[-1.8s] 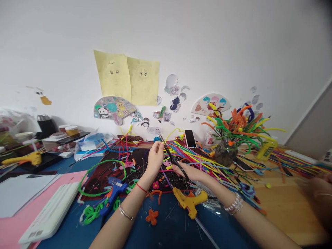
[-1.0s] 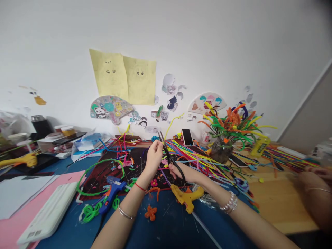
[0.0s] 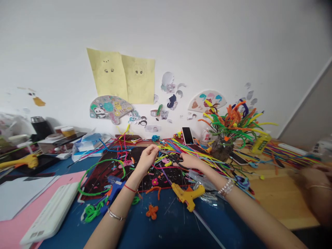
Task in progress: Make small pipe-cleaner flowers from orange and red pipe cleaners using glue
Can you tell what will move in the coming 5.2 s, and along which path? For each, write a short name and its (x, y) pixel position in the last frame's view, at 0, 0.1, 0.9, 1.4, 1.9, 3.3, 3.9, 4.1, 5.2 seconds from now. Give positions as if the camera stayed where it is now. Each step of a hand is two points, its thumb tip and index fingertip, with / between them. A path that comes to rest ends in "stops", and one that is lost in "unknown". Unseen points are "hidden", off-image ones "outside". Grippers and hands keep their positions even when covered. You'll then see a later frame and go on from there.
black-handled scissors: (174, 156) (172, 164) stops
yellow hot glue gun: (187, 196) (187, 196) (187, 196) (187, 198) (194, 186) (177, 196) (177, 196) (177, 196) (183, 183)
left hand: (160, 146)/(159, 152) (159, 150)/(159, 154) (167, 193)/(169, 186) (155, 202)/(156, 207) (147, 214)/(152, 210) (149, 217)/(154, 212) stops
right hand: (173, 159)/(177, 160) (174, 157)/(175, 155) (168, 186)/(168, 192) (205, 195)/(191, 188) (198, 188)/(199, 182) (179, 196)/(182, 197) (179, 195)/(181, 195) (179, 196)/(182, 195) (178, 190)/(180, 189)

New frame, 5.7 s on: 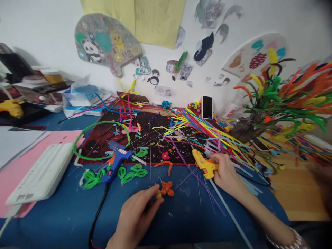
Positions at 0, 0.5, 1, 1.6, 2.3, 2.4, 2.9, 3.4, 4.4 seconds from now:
small yellow pipe-cleaner ball: (159, 196) (175, 221) (170, 213) (171, 186) (168, 187) (168, 187) (168, 185) (167, 185) hidden
left hand: (160, 199)/(159, 187) (179, 225)/(174, 204) (173, 219)/(171, 201) (162, 194)/(166, 192) (162, 194)/(168, 193) (162, 195)/(168, 193) stops
right hand: (218, 168)/(212, 156) (185, 222)/(180, 223) (176, 209)/(173, 214) (175, 182)/(175, 186) (173, 185)/(173, 187) (172, 185)/(172, 187) (176, 184)/(170, 188) (175, 187)/(169, 186) (179, 190)/(172, 194)

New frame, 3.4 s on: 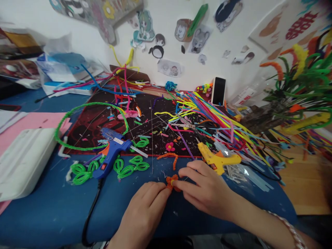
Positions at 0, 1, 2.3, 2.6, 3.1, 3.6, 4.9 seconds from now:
orange pipe-cleaner flower: (173, 183) (172, 183) (174, 184) (174, 188) (173, 183) (163, 151) (126, 122)
small yellow pipe-cleaner ball: (172, 183) hidden hidden (173, 187) (173, 181) (163, 149) (127, 120)
left hand: (167, 197)/(174, 191) (167, 198)/(173, 191) (166, 200)/(173, 191) (163, 202)/(173, 196) (159, 204)/(169, 202) (161, 200)/(169, 200) (158, 198)/(168, 204)
right hand: (183, 186)/(174, 184) (187, 190)/(179, 195) (186, 186)/(174, 184) (180, 183)/(171, 180) (173, 172)/(169, 175) (166, 145)/(161, 142) (127, 118)/(128, 117)

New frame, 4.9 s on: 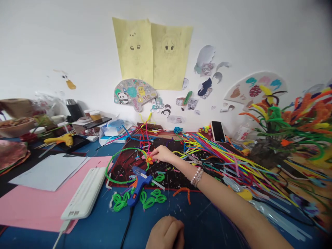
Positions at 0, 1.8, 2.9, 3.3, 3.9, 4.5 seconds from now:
pink pipe-cleaner flower: hidden (145, 156) (149, 152) stops
left hand: (176, 225)/(185, 231) (176, 223)/(183, 229) (181, 228)/(187, 229) (172, 217)/(168, 195) (184, 215)/(183, 211) outside
right hand: (150, 158)/(150, 157) (141, 154)/(141, 152) (174, 154)/(170, 158) (191, 199)/(185, 207) (227, 241)/(221, 247) outside

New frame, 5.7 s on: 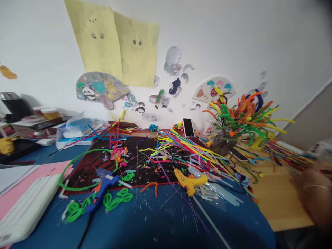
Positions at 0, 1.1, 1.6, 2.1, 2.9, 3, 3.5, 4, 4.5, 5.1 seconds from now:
red pipe cleaner: hidden hidden (184, 107) (165, 156) outside outside outside outside outside outside

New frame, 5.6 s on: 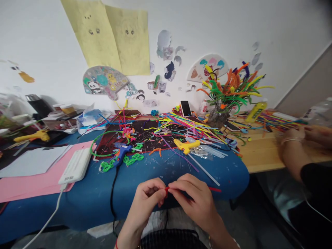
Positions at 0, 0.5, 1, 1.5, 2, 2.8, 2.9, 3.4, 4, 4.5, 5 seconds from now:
red pipe cleaner: (174, 189) (167, 185) (169, 190) (173, 192) (176, 190) (169, 183) (168, 183) (172, 189) (170, 186) (171, 192) (174, 181)
left hand: (168, 189)/(166, 195) (166, 184)/(167, 191) (165, 187)/(165, 195) (162, 192)/(164, 198) (164, 189)/(167, 193) (168, 186)/(169, 185) (168, 187)/(170, 186) (167, 188)/(168, 192) (172, 188)/(172, 194) (175, 197)/(173, 202) (167, 178)/(168, 183)
right hand: (173, 189)/(169, 190) (172, 190)/(166, 188) (172, 190)/(170, 190) (169, 192)/(168, 195) (171, 189)/(168, 191) (171, 183)/(169, 189) (171, 183)/(169, 190) (171, 190)/(170, 197) (175, 179)/(171, 185) (173, 183)/(171, 191) (174, 180)/(171, 182)

